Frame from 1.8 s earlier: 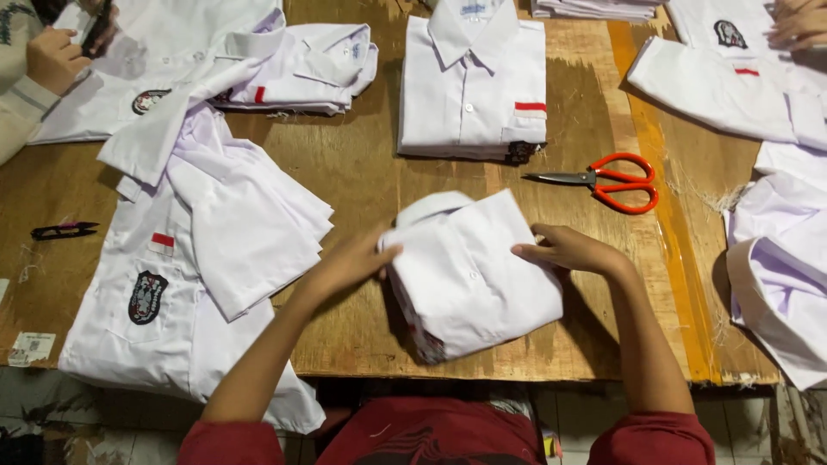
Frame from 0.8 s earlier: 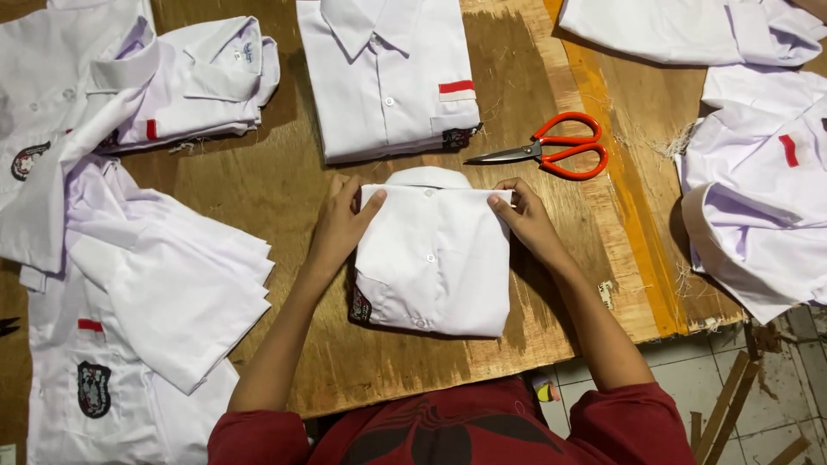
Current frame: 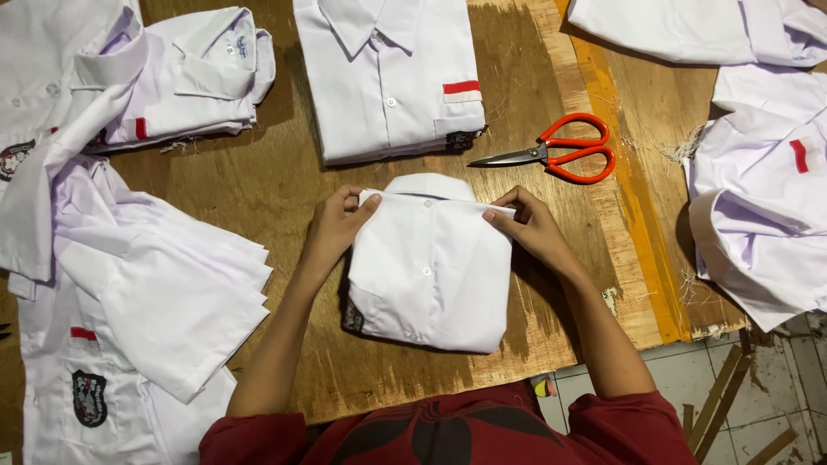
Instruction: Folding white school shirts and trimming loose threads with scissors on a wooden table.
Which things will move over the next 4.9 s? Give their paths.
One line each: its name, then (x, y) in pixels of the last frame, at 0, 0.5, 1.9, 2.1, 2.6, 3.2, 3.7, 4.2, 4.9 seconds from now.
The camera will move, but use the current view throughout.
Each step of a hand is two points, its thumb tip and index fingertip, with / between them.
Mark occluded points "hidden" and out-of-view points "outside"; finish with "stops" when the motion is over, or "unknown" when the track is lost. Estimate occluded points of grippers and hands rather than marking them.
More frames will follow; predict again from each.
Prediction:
white school shirt: (428, 266) (422, 268) (421, 274) (421, 275) (420, 278) (418, 273) (413, 271) (413, 271) (407, 254)
left hand: (377, 198)/(369, 199) (370, 203)/(362, 203) (349, 303)/(346, 301) (344, 318)/(341, 318) (370, 299)/(359, 272) (409, 248)/(402, 207) (344, 205)/(336, 201) (347, 209)/(342, 204) (384, 211)/(365, 198)
right hand: (489, 217)/(496, 206) (483, 234)/(490, 224) (359, 254)/(339, 223) (359, 255)/(339, 229) (406, 227)/(393, 196) (473, 223)/(476, 191) (478, 209)/(483, 203) (472, 213)/(481, 202) (490, 255)/(484, 246)

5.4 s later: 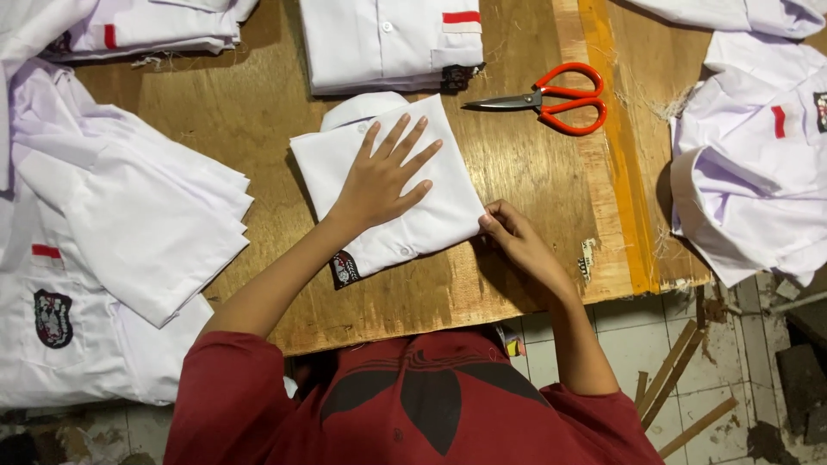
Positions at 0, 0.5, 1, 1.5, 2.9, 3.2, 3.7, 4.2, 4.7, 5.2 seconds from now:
white school shirt: (390, 187) (396, 191) (391, 190) (391, 185) (366, 193) (371, 159) (421, 188) (421, 190) (418, 199) (422, 197)
left hand: (430, 182)/(442, 143) (431, 193)/(448, 157) (380, 187)/(370, 139) (388, 179)/(373, 134) (361, 191)/(344, 161) (463, 186)/(437, 170) (399, 235)/(393, 217) (359, 255)/(350, 240) (351, 247)/(346, 232) (358, 123)/(361, 117)
right hand: (482, 216)/(474, 215) (479, 222)/(479, 213) (381, 174)/(378, 133) (392, 162)/(392, 130) (415, 254)/(389, 195) (485, 206)/(426, 179) (522, 216)/(515, 206) (501, 248)/(506, 225) (495, 255)/(497, 230) (489, 118)/(478, 125)

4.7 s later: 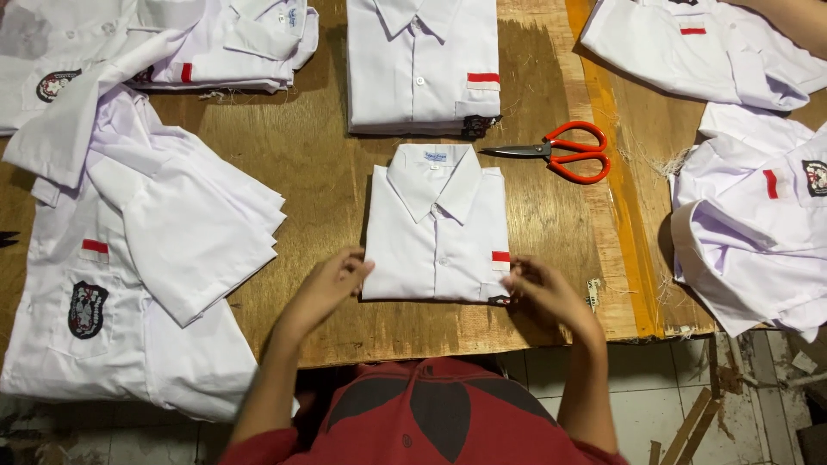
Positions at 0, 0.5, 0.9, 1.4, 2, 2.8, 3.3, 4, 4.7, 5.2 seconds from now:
left hand: (371, 265)/(366, 252) (388, 157)/(391, 152) (385, 178)/(395, 162) (383, 171)/(389, 158) (392, 146)/(390, 146) (360, 138)/(361, 137) (439, 204)/(437, 163) (435, 265)/(433, 222) (374, 221)/(363, 201) (384, 226)/(369, 208)
right hand: (505, 287)/(507, 264) (505, 161)/(494, 167) (501, 178)/(502, 163) (500, 176)/(502, 162) (483, 184)/(483, 168) (438, 230)/(429, 216) (433, 222)/(443, 179) (437, 278)/(440, 235) (506, 227)/(517, 208) (494, 225)/(496, 230)

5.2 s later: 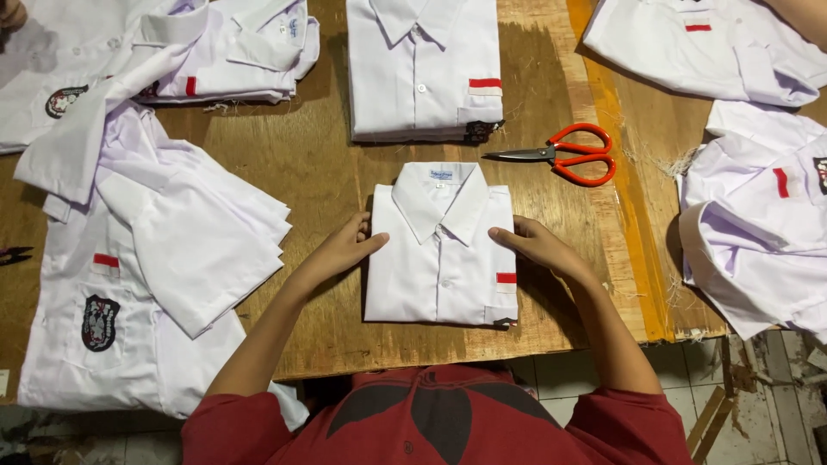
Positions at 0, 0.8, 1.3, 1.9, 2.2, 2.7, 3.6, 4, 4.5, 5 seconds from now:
white school shirt: (441, 247) (429, 41) (426, 38) (424, 35) (424, 47) stops
white school shirt: (147, 291) (147, 291) (147, 291) (147, 291) (147, 291) (147, 291) (177, 286) (181, 281) (185, 276) (284, 255)
left hand: (386, 238)/(371, 219) (358, 20)/(351, 13) (358, 23)/(349, 12) (421, 51)/(410, 1) (422, 65)/(415, 24) (429, 202)/(418, 157) (173, 328)/(149, 320) (151, 326)/(144, 334) (185, 321)/(197, 320) (415, 308)/(413, 296)
right hand: (496, 233)/(498, 237) (499, 39)/(520, 6) (491, 53)/(502, 26) (446, 55)/(452, 14) (438, 66)/(439, 35) (439, 199)/(425, 172) (236, 235)/(222, 202) (242, 211)/(248, 209) (199, 185)/(236, 194) (364, 180)/(368, 157)

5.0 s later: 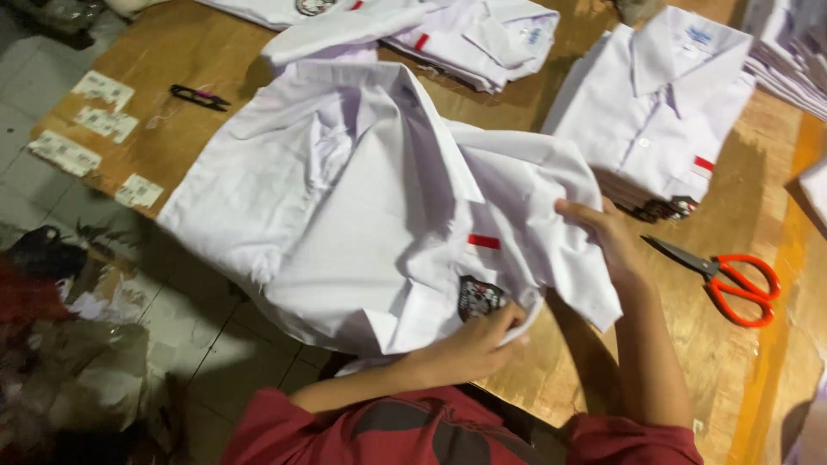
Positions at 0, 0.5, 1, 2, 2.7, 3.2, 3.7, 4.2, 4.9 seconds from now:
white school shirt: (420, 226) (541, 286) (588, 327) (600, 341) (588, 316) (551, 331) (546, 337) (607, 300) (579, 323)
left hand: (523, 344)/(525, 331) outside (479, 279)/(458, 252) (590, 277)/(586, 268) (582, 133)/(563, 132) (507, 201)/(502, 191) (523, 252)/(502, 244) (470, 168)/(487, 160) (506, 217)/(495, 207)
right hand: (554, 209)/(556, 187) outside/(817, 285) (707, 336)/(761, 339) (570, 301)/(594, 293) (527, 375)/(525, 384) (624, 460)/(613, 422) outside outside outside

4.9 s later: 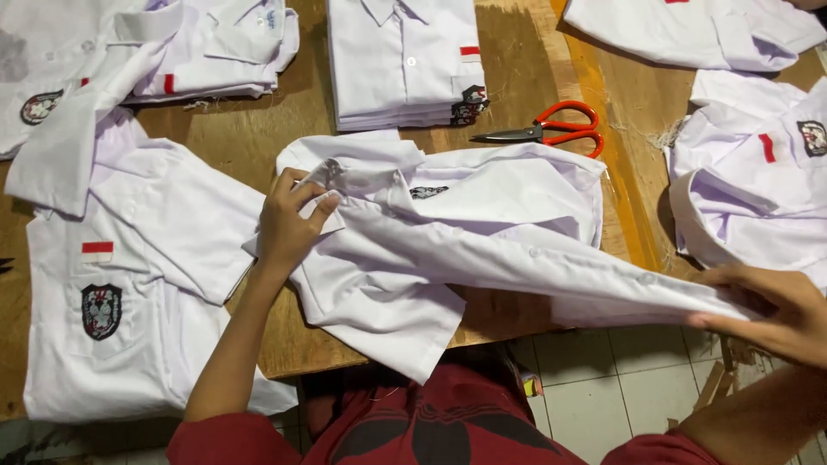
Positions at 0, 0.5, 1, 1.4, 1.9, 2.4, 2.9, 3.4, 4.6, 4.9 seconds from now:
white school shirt: (452, 245) (445, 235) (434, 227) (440, 235) (443, 240) (448, 230) (446, 227) (446, 234) (438, 232) (433, 228)
red-handled scissors: (540, 132) (540, 132) (540, 132) (540, 132) (540, 132) (540, 132) (540, 132) (540, 132) (590, 91) (589, 69)
left hand: (336, 196)/(324, 193) (328, 203)/(308, 182) (263, 158)/(266, 161) (292, 225)/(302, 211) (361, 210)/(358, 201) (396, 208)/(387, 202) (391, 204)/(388, 198) (391, 202)/(385, 198) (385, 200)/(380, 196) (379, 201)/(374, 198)
right hand: (699, 333)/(692, 287) (563, 248)/(585, 195) (620, 171)/(639, 176) (575, 237)/(557, 213) (389, 219)/(383, 185) (399, 194)/(397, 190) (403, 189)/(403, 183) (458, 160)/(465, 152) (591, 115)/(611, 91) (587, 104)/(597, 80)

